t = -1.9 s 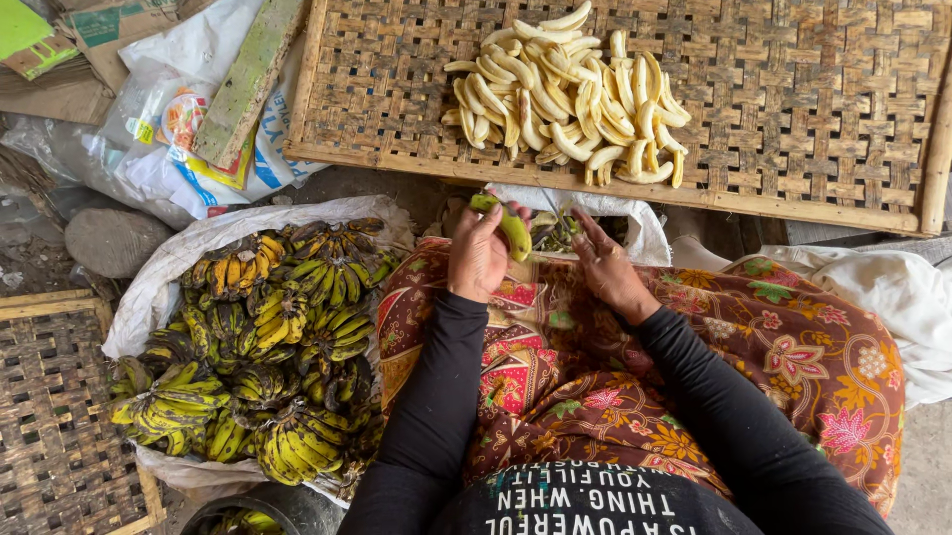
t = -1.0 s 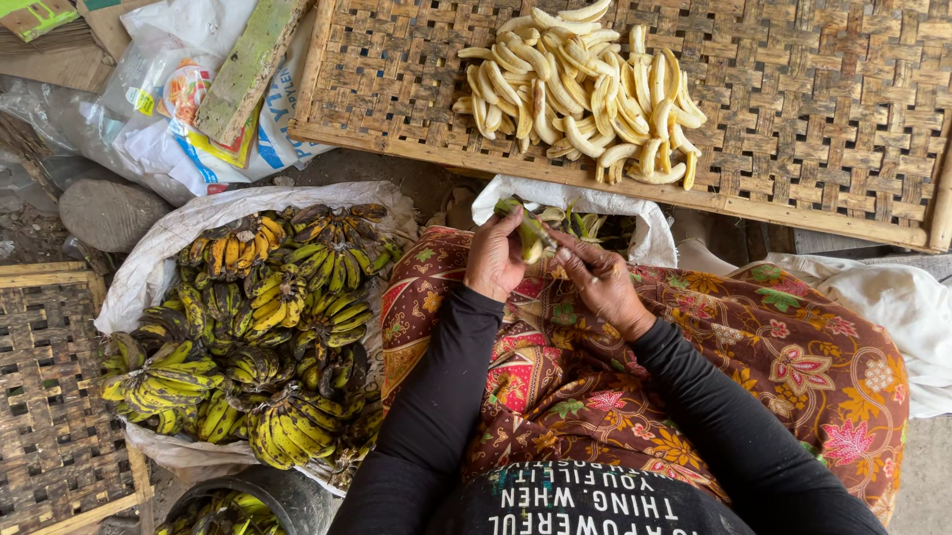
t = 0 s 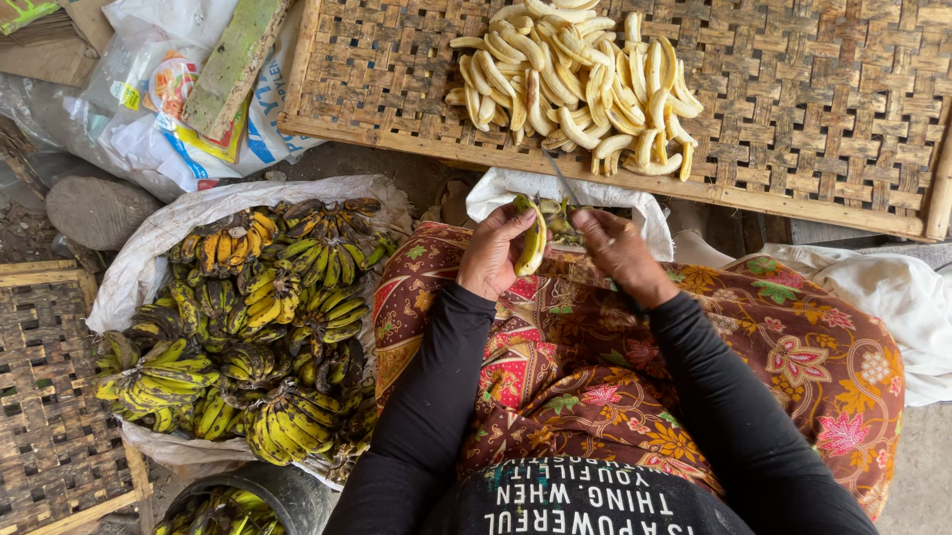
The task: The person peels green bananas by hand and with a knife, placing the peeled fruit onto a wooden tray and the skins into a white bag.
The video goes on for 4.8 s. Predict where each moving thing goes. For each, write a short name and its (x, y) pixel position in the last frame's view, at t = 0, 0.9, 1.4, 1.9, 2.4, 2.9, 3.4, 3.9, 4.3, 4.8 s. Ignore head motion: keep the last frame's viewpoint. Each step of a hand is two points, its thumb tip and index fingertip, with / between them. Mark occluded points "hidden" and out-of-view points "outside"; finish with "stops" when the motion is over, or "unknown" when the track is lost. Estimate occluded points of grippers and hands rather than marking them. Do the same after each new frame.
knife with black handle: (577, 205) (561, 216) (569, 221) (585, 211) (576, 213) (601, 204) (644, 191) (576, 225) (594, 256) (555, 262)
green banana: (531, 238) (542, 238) (539, 231) (540, 226) (536, 222) (543, 224) (533, 235) (544, 251) (526, 219) (518, 205)
left hand: (527, 211)/(533, 208) (546, 221)/(551, 210) (541, 224)/(538, 199) (549, 231)/(541, 196) (535, 217)/(533, 193) (550, 242)/(546, 192) (537, 238)/(536, 199) (551, 242)/(564, 208) (506, 192)/(526, 187) (516, 193)/(521, 181)
right hand: (582, 220)/(581, 221) (559, 236)/(562, 212) (546, 239)/(552, 228) (562, 230)/(562, 230) (555, 233)/(556, 225) (573, 218)/(574, 222) (608, 203)/(612, 193) (561, 221)/(562, 203) (576, 291)/(576, 280) (548, 273)/(556, 277)

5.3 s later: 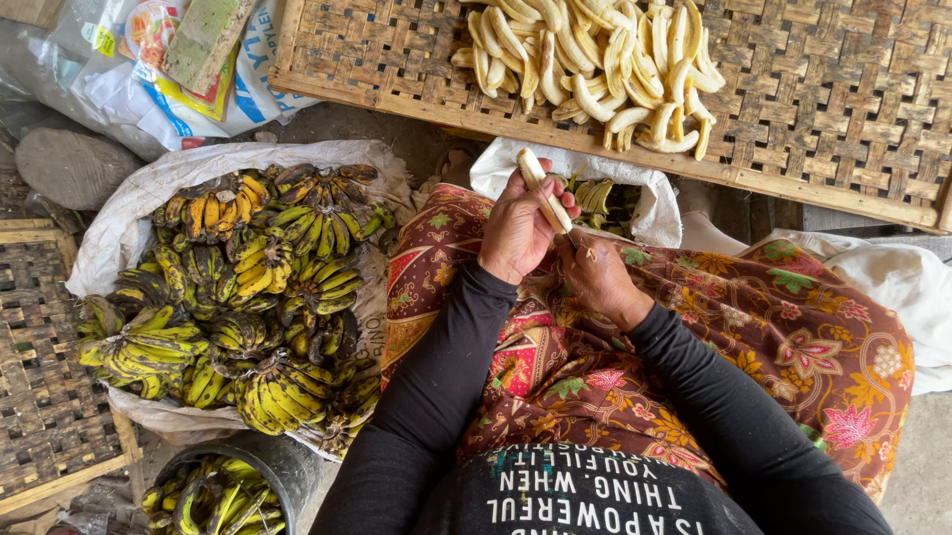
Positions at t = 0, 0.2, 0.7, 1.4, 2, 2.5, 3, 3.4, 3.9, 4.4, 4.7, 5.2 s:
knife with black handle: (565, 235) (565, 234) (555, 233) (546, 202) (527, 183) (549, 209) (568, 233) (583, 250) (564, 234) (560, 208) (622, 245) (613, 249)
green banana: (544, 192) (546, 196) (553, 211) (564, 218) (544, 211) (637, 101) hidden hidden hidden hidden hidden hidden
dark overripe banana: hidden hidden hidden hidden hidden hidden hidden (388, 250) (375, 225) (519, 208) (593, 243) (590, 238)
left hand: (547, 181)/(549, 165) (545, 188)/(550, 172) (529, 174)/(547, 167) (535, 181)/(557, 180) (555, 192)/(546, 184) (646, 100)/(638, 84) (443, 143)/(440, 142) (404, 267)/(389, 253) (393, 229)/(377, 216) (536, 222)/(533, 181) (607, 255)/(602, 222) (600, 244)/(597, 214)
right hand: (559, 241)/(563, 246) (560, 243)/(565, 246) (559, 245)/(559, 238) (562, 239)/(560, 227) (568, 216)/(576, 216) (582, 224)/(580, 228) (597, 253)/(605, 254) (578, 250)/(583, 246) (566, 240)/(574, 237) (575, 234)/(580, 183) (633, 270)/(630, 224) (620, 266)/(609, 220)

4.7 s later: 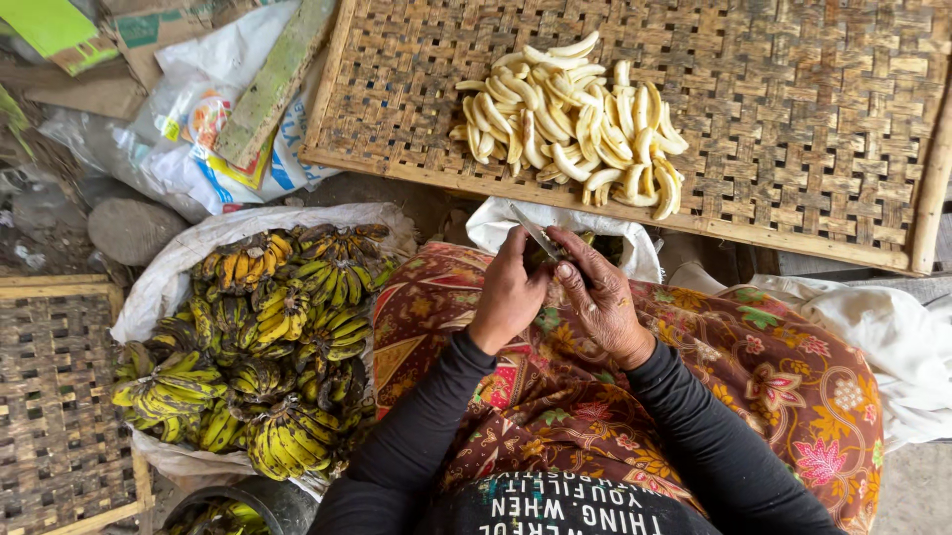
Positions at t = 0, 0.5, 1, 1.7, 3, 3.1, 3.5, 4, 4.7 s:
right hand: (559, 266)/(555, 230) (553, 266)/(544, 232) (557, 253)/(540, 242) (558, 253)/(547, 228) (562, 247)/(553, 227) (564, 250)/(555, 224) (558, 254)/(555, 224) (563, 247)/(554, 229) (553, 254)/(545, 227)

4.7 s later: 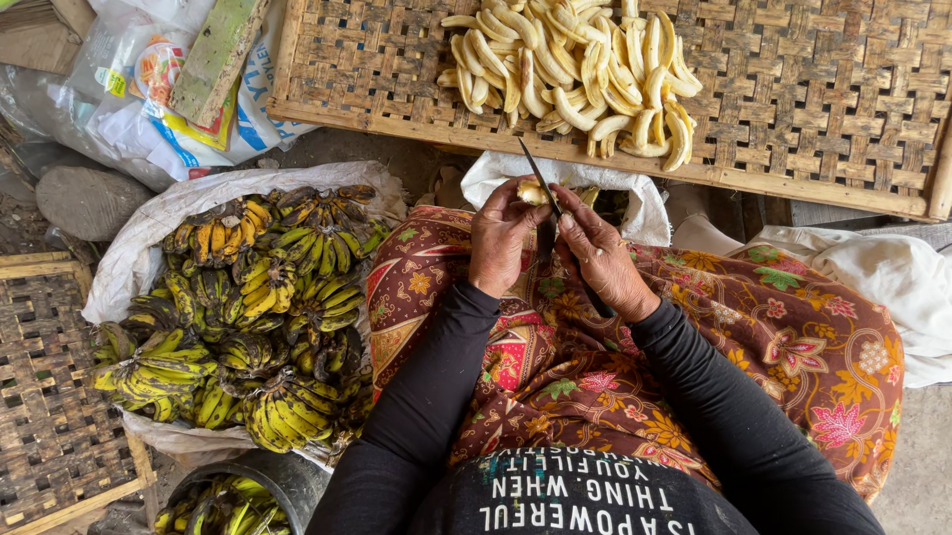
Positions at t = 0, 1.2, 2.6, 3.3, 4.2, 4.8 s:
knife with black handle: (561, 220) (569, 220) hidden hidden (579, 238) (575, 240)
small white sack of peels: (577, 193) (577, 193) (554, 221) (546, 217) (559, 201) (559, 201)
left hand: (545, 210)/(536, 182) (551, 221)/(547, 195) (556, 305)/(554, 307) (560, 259)/(556, 258) (526, 234)/(517, 248) (423, 220)/(426, 212)
right hand: (563, 220)/(552, 188) (574, 212)/(568, 192) (595, 245)/(596, 242) (560, 287)/(565, 286) (561, 254)/(569, 253) (582, 230)/(602, 236)

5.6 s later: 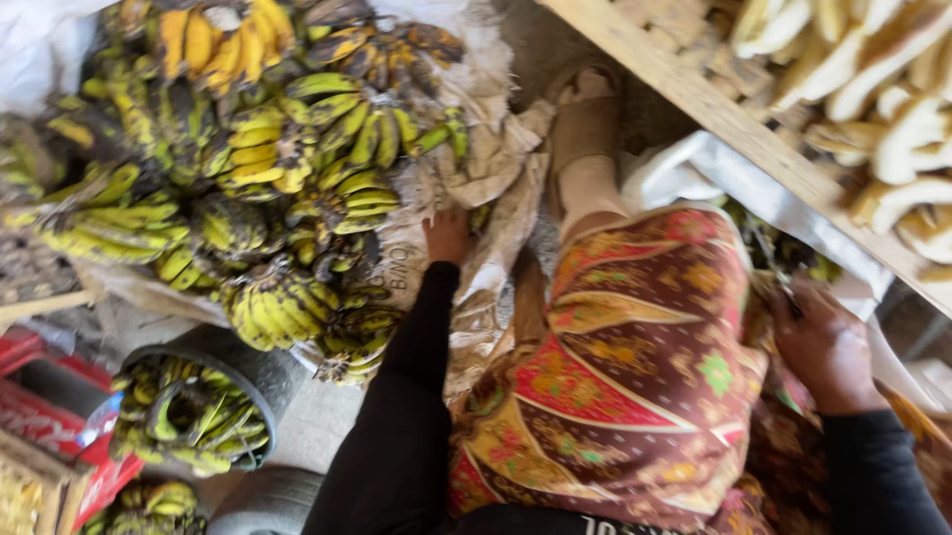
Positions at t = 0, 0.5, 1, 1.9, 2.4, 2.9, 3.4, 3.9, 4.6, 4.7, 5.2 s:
knife with black handle: (781, 290) (942, 343) outside (891, 363) (929, 367) outside outside (942, 314) (951, 320) (935, 322) outside
green banana with dark patches: (478, 218) outside outside outside (895, 397) (909, 385) outside outside outside outside (925, 384)
left hand: (472, 227)/(462, 214) (787, 294)/(807, 252) (936, 310)/(928, 290) (902, 297)/(903, 297) (845, 291)/(822, 286) (845, 345)/(866, 310) (842, 283)/(857, 237) (869, 307)/(879, 277) (893, 323)/(891, 310) (906, 354)/(894, 311) (835, 319)/(873, 268)
right hand: (773, 290)/(786, 293) outside/(918, 345) outside (913, 394)/(875, 376) outside (941, 357)/(947, 331) outside/(949, 305) (899, 323)/(862, 311) (884, 322)/(885, 317) (885, 330)/(891, 324) (933, 321)/(914, 319)

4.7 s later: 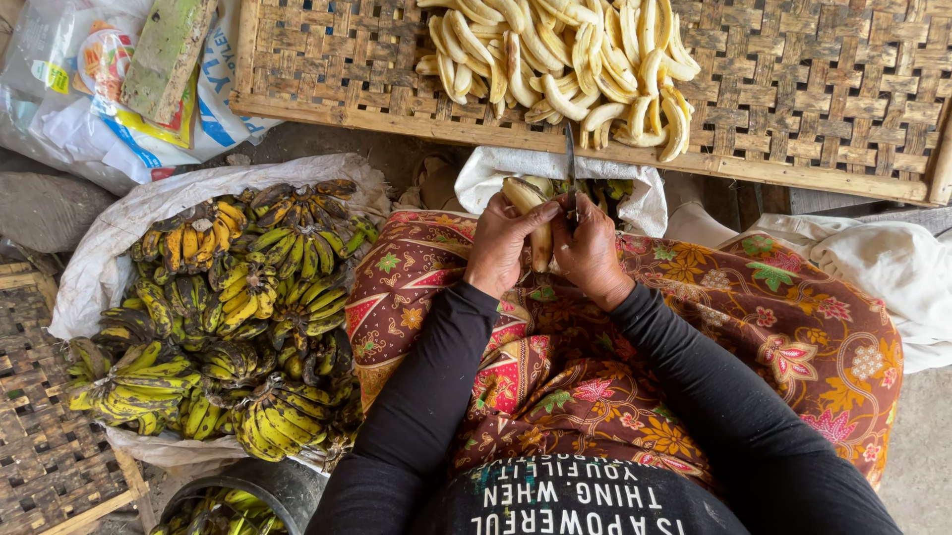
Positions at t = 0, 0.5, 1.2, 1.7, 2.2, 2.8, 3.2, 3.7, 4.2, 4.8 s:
knife with black handle: (573, 193) (606, 174) (562, 226) (553, 259) (542, 260) (531, 253) (555, 226) (582, 196) (606, 169) (601, 178)
green banana with dark patches: (535, 218) (525, 208) (505, 223) (498, 221) (507, 226) (524, 231) (532, 235) (538, 230) (544, 170) hidden
left hand: (548, 210)/(544, 196) (524, 213)/(528, 182) (484, 176)/(505, 181) (473, 174)/(484, 183) (481, 178)/(490, 192) (485, 180)/(500, 184) (496, 188)/(509, 196) (481, 184)/(519, 190) (559, 134)/(557, 133) (359, 174)/(359, 192)
right hand: (555, 209)/(559, 205) (570, 193)/(570, 198) (543, 242)/(550, 233) (544, 268)/(548, 259) (533, 269)/(538, 267) (538, 263)/(532, 244) (539, 262)/(530, 239) (533, 248)/(530, 232) (616, 197)/(624, 201) (637, 207)/(649, 215)

